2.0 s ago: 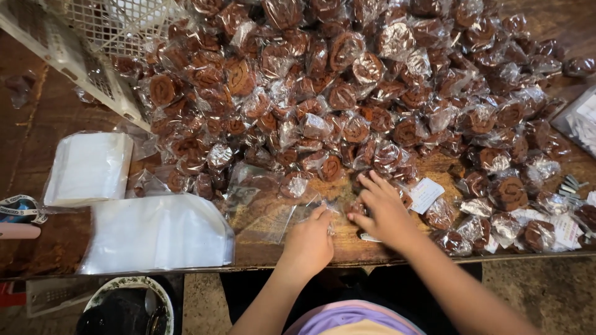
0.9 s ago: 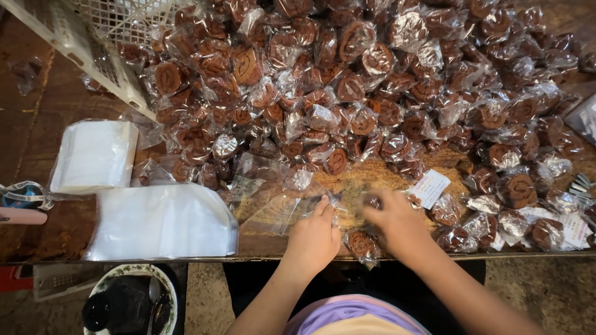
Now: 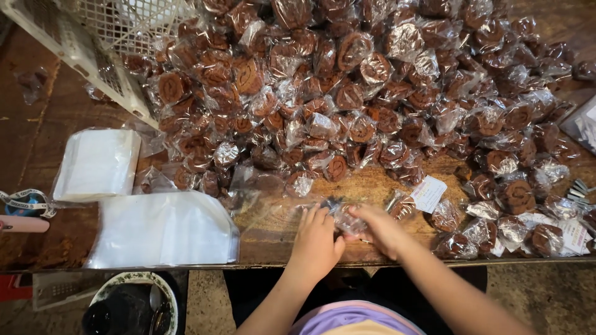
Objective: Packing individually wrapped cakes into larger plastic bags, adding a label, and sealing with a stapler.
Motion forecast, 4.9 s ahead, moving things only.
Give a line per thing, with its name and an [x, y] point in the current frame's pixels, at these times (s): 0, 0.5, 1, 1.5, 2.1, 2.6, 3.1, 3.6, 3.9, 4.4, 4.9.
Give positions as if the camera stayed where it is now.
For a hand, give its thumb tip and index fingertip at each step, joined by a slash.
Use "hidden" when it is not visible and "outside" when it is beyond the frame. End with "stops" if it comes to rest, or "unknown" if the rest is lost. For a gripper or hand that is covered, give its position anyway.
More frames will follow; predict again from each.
clear plastic bag: [284, 207] [270, 227] [272, 204] [270, 201] [280, 206] [301, 220] [331, 241] [340, 241] [337, 240] [321, 235] [311, 236]
wrapped chocolate roll cakes: [349, 221] hidden hidden hidden [297, 224] [307, 229] [298, 216] hidden hidden hidden [291, 228]
wrapped chocolate roll cake: hidden [368, 151] [370, 152] [351, 190] hidden hidden hidden hidden hidden hidden hidden
left hand: [342, 237]/[333, 215] [331, 229]/[348, 204] [330, 232]/[335, 221] [326, 228]/[345, 215] [325, 247]/[327, 246] [328, 264]/[344, 230] [335, 239]/[350, 225] [334, 223]/[330, 195] [322, 242]/[333, 212] [304, 236]/[311, 212] [351, 269]/[354, 268]
right hand: [347, 213]/[340, 214] [369, 192]/[361, 187] [374, 163]/[374, 133] [349, 195]/[347, 183] [353, 192]/[354, 173] [340, 234]/[336, 226] [333, 237]/[332, 213] [336, 264]/[334, 253] [355, 265]/[329, 249] [415, 198]/[421, 188] [400, 194]/[392, 164]

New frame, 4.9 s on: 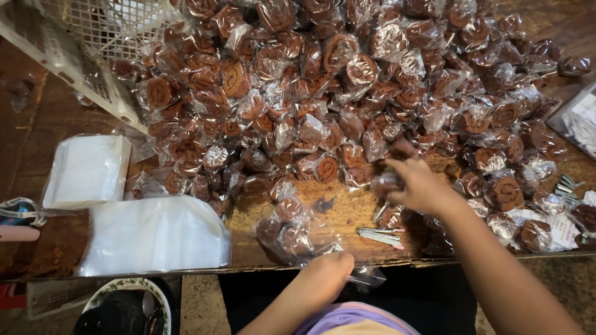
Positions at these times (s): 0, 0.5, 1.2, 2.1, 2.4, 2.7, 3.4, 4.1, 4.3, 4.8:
clear plastic bag: [303, 240] [304, 238] [324, 235] [317, 239] [322, 239] [313, 236] [273, 217] [286, 226] [289, 224] [304, 218]
wrapped chocolate roll cakes: [388, 184] [375, 260] [331, 240] hidden hidden hidden hidden hidden hidden hidden
wrapped chocolate roll cakes: hidden hidden [316, 170] [316, 170] [302, 167] [351, 170] [344, 200] [319, 201] [318, 201] [330, 214]
left hand: [343, 272]/[346, 272] [346, 267]/[361, 230] [308, 249]/[321, 209] [336, 243]/[323, 212] [337, 247]/[322, 214] [341, 255]/[310, 207] [317, 234]/[317, 228] [329, 237]/[325, 201] [338, 228]/[340, 197] [315, 248]/[320, 198]
right hand: [390, 197]/[381, 167] [372, 248]/[359, 244] [346, 247]/[328, 231] [357, 203]/[350, 203] [288, 196]/[276, 189] [353, 158]/[347, 164] [347, 220]/[336, 196] [324, 213]/[326, 188] [331, 212]/[331, 201] [327, 208]/[337, 211]

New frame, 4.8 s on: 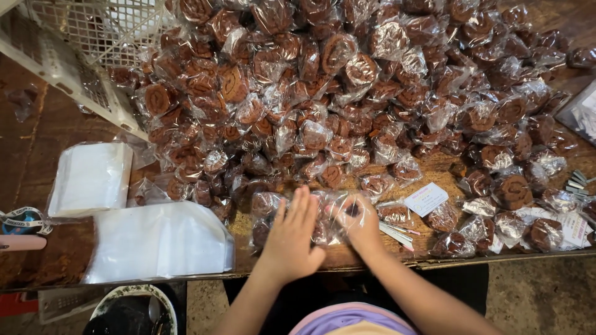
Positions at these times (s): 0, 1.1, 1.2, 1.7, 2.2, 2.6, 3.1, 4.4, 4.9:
clear plastic bag: [307, 219] [297, 224] [297, 222] [300, 225] [302, 223] [303, 224] [296, 222] stops
white paper label: [426, 199] [426, 199] [426, 199] [426, 199] [426, 199] [436, 184] [340, 221] [305, 212] [282, 215]
left hand: [319, 249]/[323, 198] [324, 245]/[314, 200] [320, 240]/[315, 202] [331, 268]/[321, 209] [290, 222]/[271, 196] [289, 220]/[272, 194] [321, 237]/[317, 205] [317, 251]/[298, 202] [314, 251]/[306, 201]
right hand: [331, 208]/[341, 211] [326, 236]/[316, 235] [330, 244]/[308, 240] [419, 181]/[406, 153] [422, 206]/[432, 188] [459, 182]/[455, 176] [351, 225]/[344, 221] [315, 217]/[316, 222] [321, 235]/[295, 207]

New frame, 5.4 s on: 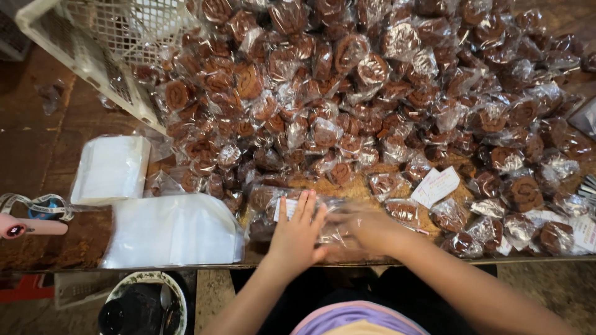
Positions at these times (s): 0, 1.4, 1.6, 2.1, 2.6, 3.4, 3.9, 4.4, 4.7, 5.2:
clear plastic bag: [303, 219] [351, 217] [360, 227] [349, 249] [358, 246] [372, 242] [359, 239] hidden hidden hidden
clear plastic bag: hidden hidden hidden hidden hidden hidden hidden hidden [181, 229] [231, 230]
small metal stapler: hidden hidden hidden hidden [421, 203] [397, 202] [382, 220] [376, 237] [373, 244] [379, 228]
left hand: [327, 249]/[322, 206] [356, 230]/[343, 226] [361, 232]/[351, 231] [333, 220]/[347, 225] [350, 221]/[351, 214] [368, 223]/[364, 221] [350, 223]/[352, 222] [236, 231]/[226, 234] [212, 230]/[220, 228] [292, 236]/[296, 236]
right hand: [360, 245]/[335, 244] [353, 227]/[360, 228] [364, 210]/[367, 198] [390, 224]/[398, 218] [411, 197]/[400, 185] [393, 183]/[381, 204] [389, 223]/[363, 208] [551, 134]/[553, 139] [376, 247]/[370, 230] [388, 153]/[400, 135]

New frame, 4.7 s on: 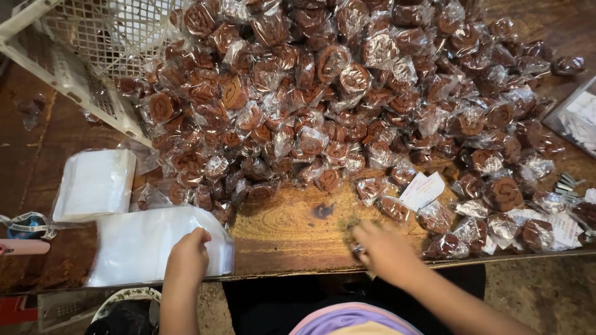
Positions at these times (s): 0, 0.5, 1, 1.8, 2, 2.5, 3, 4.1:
clear plastic bag: [168, 242] [219, 241] [263, 215] [275, 219] [276, 222] [276, 222] [277, 224] [278, 230]
small metal stapler: [359, 248] [360, 234] stops
wrapped chocolate roll cake: [382, 156] [380, 148] [363, 177] hidden hidden hidden hidden hidden
wrapped chocolate roll cakes: hidden hidden hidden [402, 170] [393, 176] [369, 164] [348, 211] [312, 223]
left hand: [200, 242]/[208, 240] [282, 243]/[285, 243] [317, 246]/[318, 219] [329, 249]/[331, 214] [327, 243]/[332, 214] [328, 243]/[332, 215] [330, 252]/[332, 213] [316, 237]/[320, 207]
right hand: [365, 251]/[359, 234] [372, 157]/[383, 139] [363, 196]/[354, 184] [337, 235]/[329, 238] [381, 185]/[387, 179] [363, 165]/[367, 133] [353, 214]/[346, 200] [333, 159]/[340, 150]

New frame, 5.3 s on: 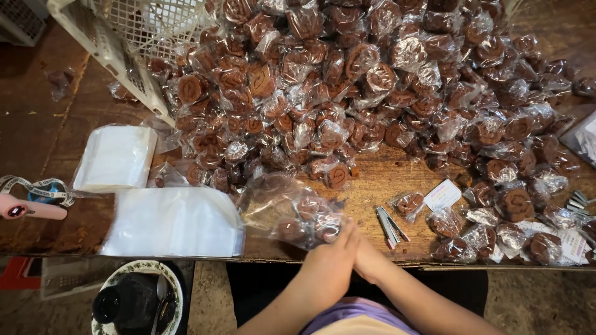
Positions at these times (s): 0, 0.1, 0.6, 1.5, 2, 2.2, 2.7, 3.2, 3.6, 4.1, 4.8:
clear plastic bag: [291, 212] [302, 215] [309, 219] [333, 233] [335, 231] [331, 228] [296, 219] [291, 217] [290, 213] [295, 219] [317, 226]
wrapped chocolate roll cakes: [309, 221] [305, 220] [300, 212] hidden hidden hidden hidden hidden hidden hidden hidden
wrapped chocolate roll cakes: hidden hidden hidden [334, 175] [334, 175] [334, 175] [328, 180] [334, 169] [371, 206] [322, 228] hidden
left hand: [333, 267]/[354, 228] [343, 275]/[364, 232] [333, 247]/[354, 236] [319, 205]/[317, 184] [327, 213]/[324, 183] [325, 226]/[325, 188] [290, 227]/[286, 191] [351, 248]/[330, 241] [332, 238]/[341, 216] [342, 263]/[357, 225] [309, 220]/[301, 196]
right hand: [330, 234]/[338, 208] [326, 226]/[329, 200] [325, 232]/[321, 199] [327, 242]/[330, 232] [334, 251]/[331, 247] [388, 234]/[371, 233] [333, 200]/[338, 190] [333, 177]/[336, 162] [385, 210]/[359, 200] [321, 235]/[320, 205] [317, 243]/[331, 239]

